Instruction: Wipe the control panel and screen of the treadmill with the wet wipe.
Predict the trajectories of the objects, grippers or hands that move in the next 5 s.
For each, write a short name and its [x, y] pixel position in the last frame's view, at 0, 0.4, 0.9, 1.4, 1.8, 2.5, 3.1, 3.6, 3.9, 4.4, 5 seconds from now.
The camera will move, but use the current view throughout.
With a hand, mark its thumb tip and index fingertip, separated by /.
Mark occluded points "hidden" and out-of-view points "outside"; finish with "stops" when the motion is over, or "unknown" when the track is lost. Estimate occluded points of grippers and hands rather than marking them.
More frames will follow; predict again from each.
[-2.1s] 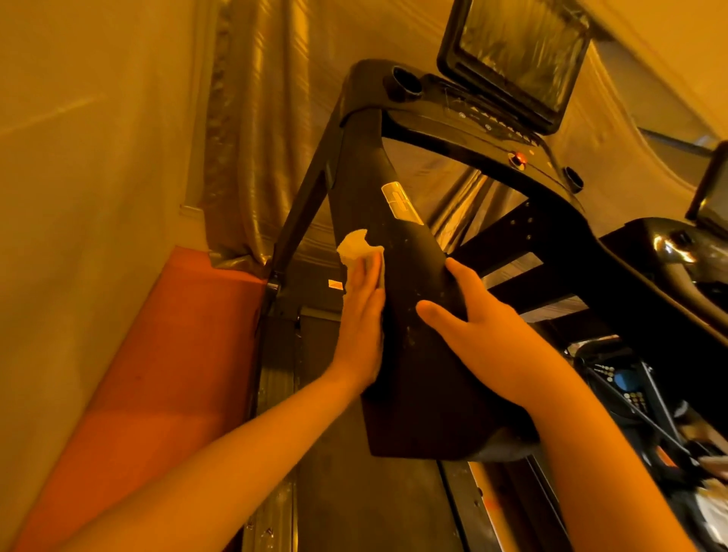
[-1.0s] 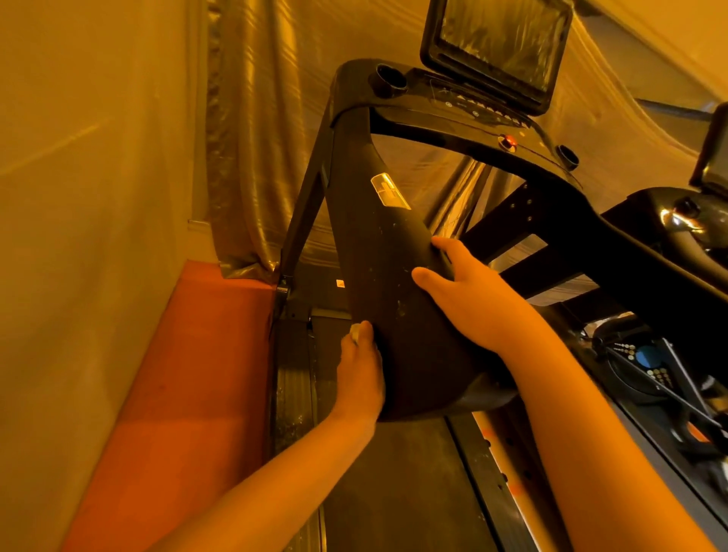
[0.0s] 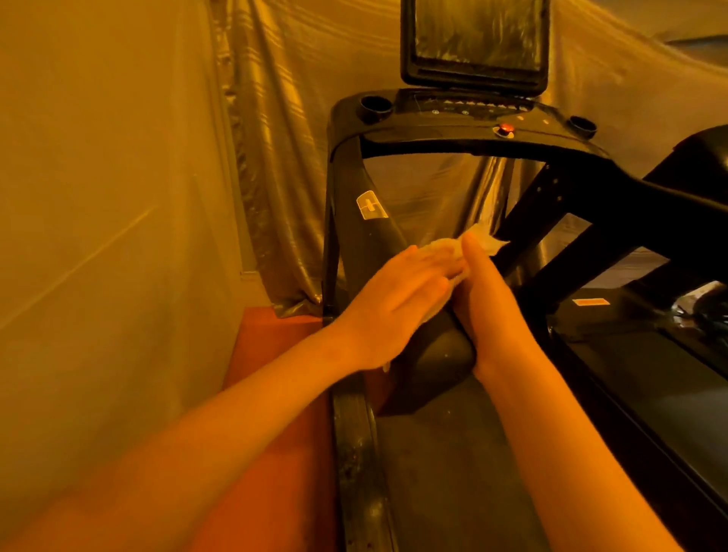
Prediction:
white wet wipe: [457, 248] [363, 311] [464, 342] [468, 362] [451, 375] [413, 410] [410, 413] [396, 420] [396, 423] [388, 421] [442, 342]
left hand: [447, 264]/[461, 247] [462, 303]/[458, 324] [460, 344]/[473, 330] [454, 321]/[446, 307] [445, 358]/[389, 294] [410, 396]/[361, 352] [416, 405]/[383, 411] [400, 419]/[371, 419] [391, 428]/[371, 417] [392, 411]/[373, 413] [460, 343]/[420, 342]
right hand: [520, 241]/[440, 231] [471, 289]/[444, 267] [454, 343]/[462, 303] [471, 352]/[479, 366] [449, 373]/[478, 358] [396, 407]/[408, 402] [425, 400]/[438, 402] [416, 410]/[416, 418] [414, 413]/[414, 421] [409, 410]/[412, 420] [468, 316]/[478, 335]

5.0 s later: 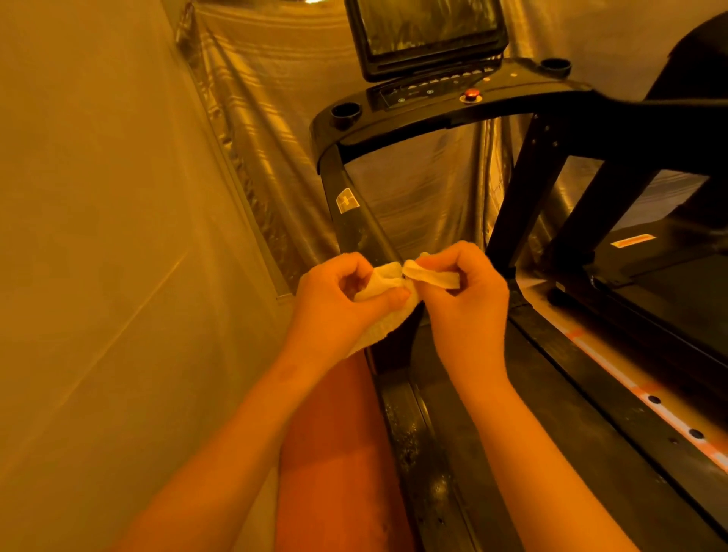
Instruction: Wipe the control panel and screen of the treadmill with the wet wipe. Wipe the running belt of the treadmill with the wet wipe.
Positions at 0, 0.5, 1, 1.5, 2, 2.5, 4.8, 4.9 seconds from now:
white wet wipe: [394, 291] [373, 220] [338, 182] [333, 160] [379, 171] [364, 186] [363, 168] [361, 169]
left hand: [410, 289]/[376, 296] [382, 190]/[364, 215] [340, 167]/[345, 172] [324, 152]/[331, 156] [375, 156]/[374, 163] [357, 165]/[360, 162] [343, 177]/[339, 179] [341, 177]/[338, 179]
right hand: [410, 266]/[420, 278] [403, 189]/[403, 204] [375, 154]/[357, 151] [378, 135]/[363, 136] [422, 161]/[412, 161] [396, 176]/[402, 170] [341, 157]/[334, 150] [339, 160]/[332, 153]

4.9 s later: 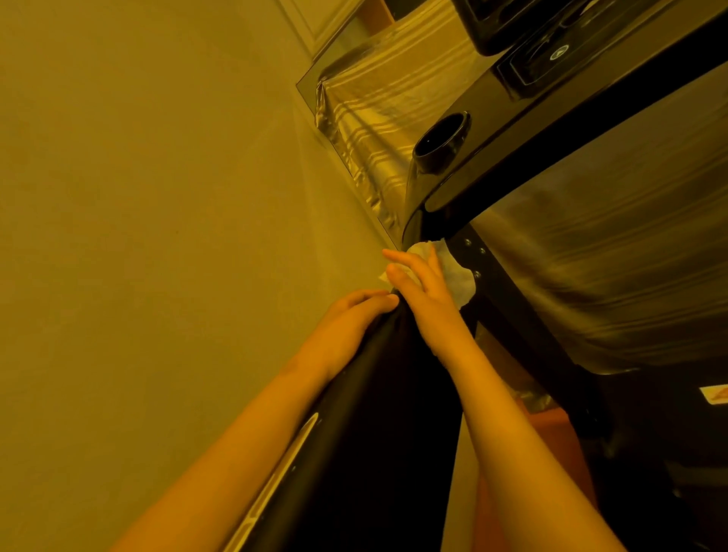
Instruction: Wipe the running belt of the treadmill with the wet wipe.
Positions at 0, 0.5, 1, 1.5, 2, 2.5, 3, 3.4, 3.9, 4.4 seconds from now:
white wet wipe: [441, 271] [456, 280] [468, 287] [474, 299] [471, 308] [472, 324] [463, 338] [447, 368] [420, 368] [428, 308]
left hand: [395, 299]/[401, 296] [393, 299]/[401, 299] [393, 300]/[399, 300] [418, 329]/[421, 284] [437, 358]/[453, 302] [430, 376]/[452, 311] [425, 347]/[449, 308] [407, 339]/[421, 304] [347, 486]/[379, 360] [343, 489]/[384, 357]
right hand: [375, 271]/[365, 256] [416, 267]/[432, 243] [428, 277]/[440, 254] [435, 285]/[452, 266] [438, 299]/[453, 279] [433, 313]/[452, 293] [416, 341]/[433, 304] [395, 367]/[418, 327] [358, 377]/[378, 322] [381, 310]/[400, 273]

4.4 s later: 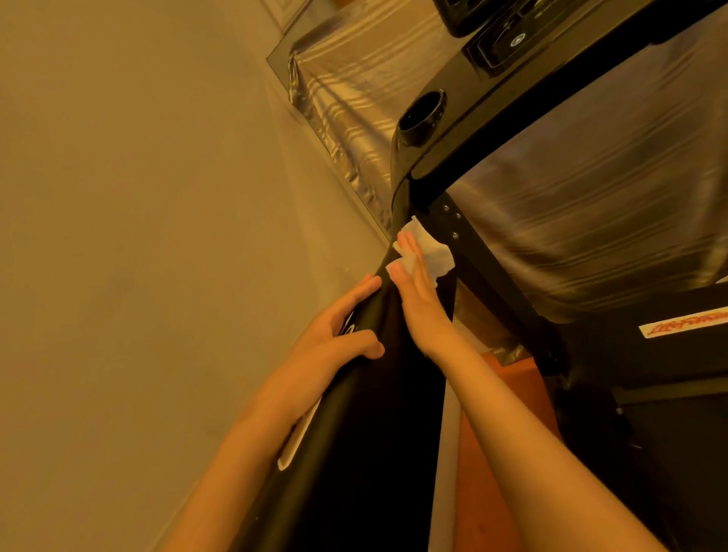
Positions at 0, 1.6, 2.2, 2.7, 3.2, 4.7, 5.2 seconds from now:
white wet wipe: [424, 255] [457, 312] [433, 336] [417, 305] [419, 331] [435, 478] [428, 503]
left hand: [384, 362]/[400, 283] [383, 368]/[404, 290] [380, 364]/[409, 300] [370, 351]/[393, 285] [366, 366]/[393, 291] [380, 350]/[405, 321] [371, 414]/[395, 359]
right hand: [389, 257]/[399, 230] [426, 296]/[443, 283] [387, 345]/[411, 306] [367, 324]/[387, 276] [377, 348]/[391, 301] [372, 465]/[417, 414] [348, 501]/[404, 426]

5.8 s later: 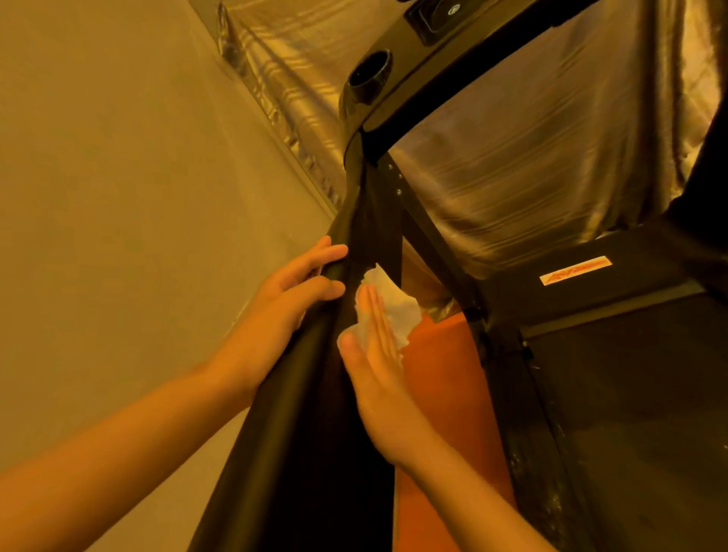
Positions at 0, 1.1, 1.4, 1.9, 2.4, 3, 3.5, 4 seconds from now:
white wet wipe: [388, 312] [391, 303] [401, 312] [398, 397] [380, 486] [348, 381] outside outside
left hand: [346, 290]/[356, 250] [352, 300]/[359, 256] [350, 300]/[356, 254] [355, 290]/[363, 261] [330, 448]/[339, 338] [294, 432]/[320, 364] [271, 458]/[323, 363] [280, 420]/[316, 371]
right hand: [337, 328]/[360, 284] [348, 315]/[372, 276] [360, 315]/[378, 283] [343, 440]/[375, 360] [311, 527]/[357, 425] [294, 427]/[327, 338] outside/[327, 503] outside/[316, 526]

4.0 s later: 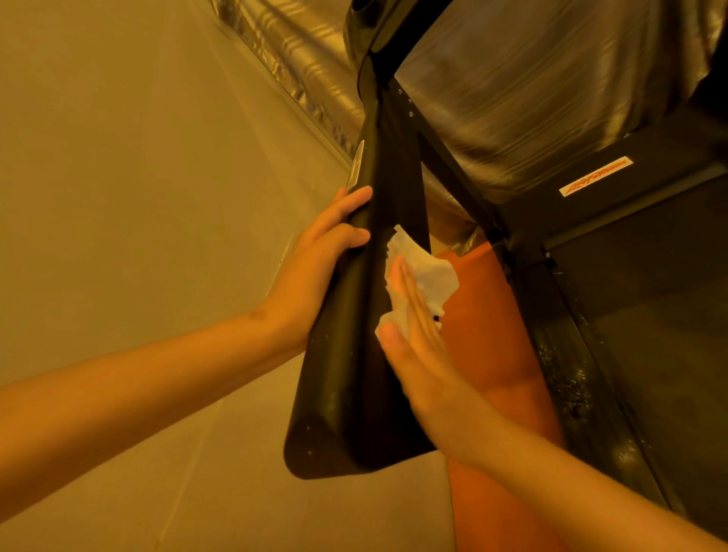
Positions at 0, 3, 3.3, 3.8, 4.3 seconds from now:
white wet wipe: [417, 283] [291, 204] [275, 205] [312, 213] [332, 216]
left hand: [357, 230]/[377, 186] [312, 221]/[285, 196] [258, 190]/[276, 193] [301, 196]/[297, 209] [316, 213]/[318, 221]
right hand: [377, 321]/[393, 259] [296, 200]/[261, 204] [257, 161]/[250, 191] [293, 197]/[299, 200] [326, 181]/[337, 195]

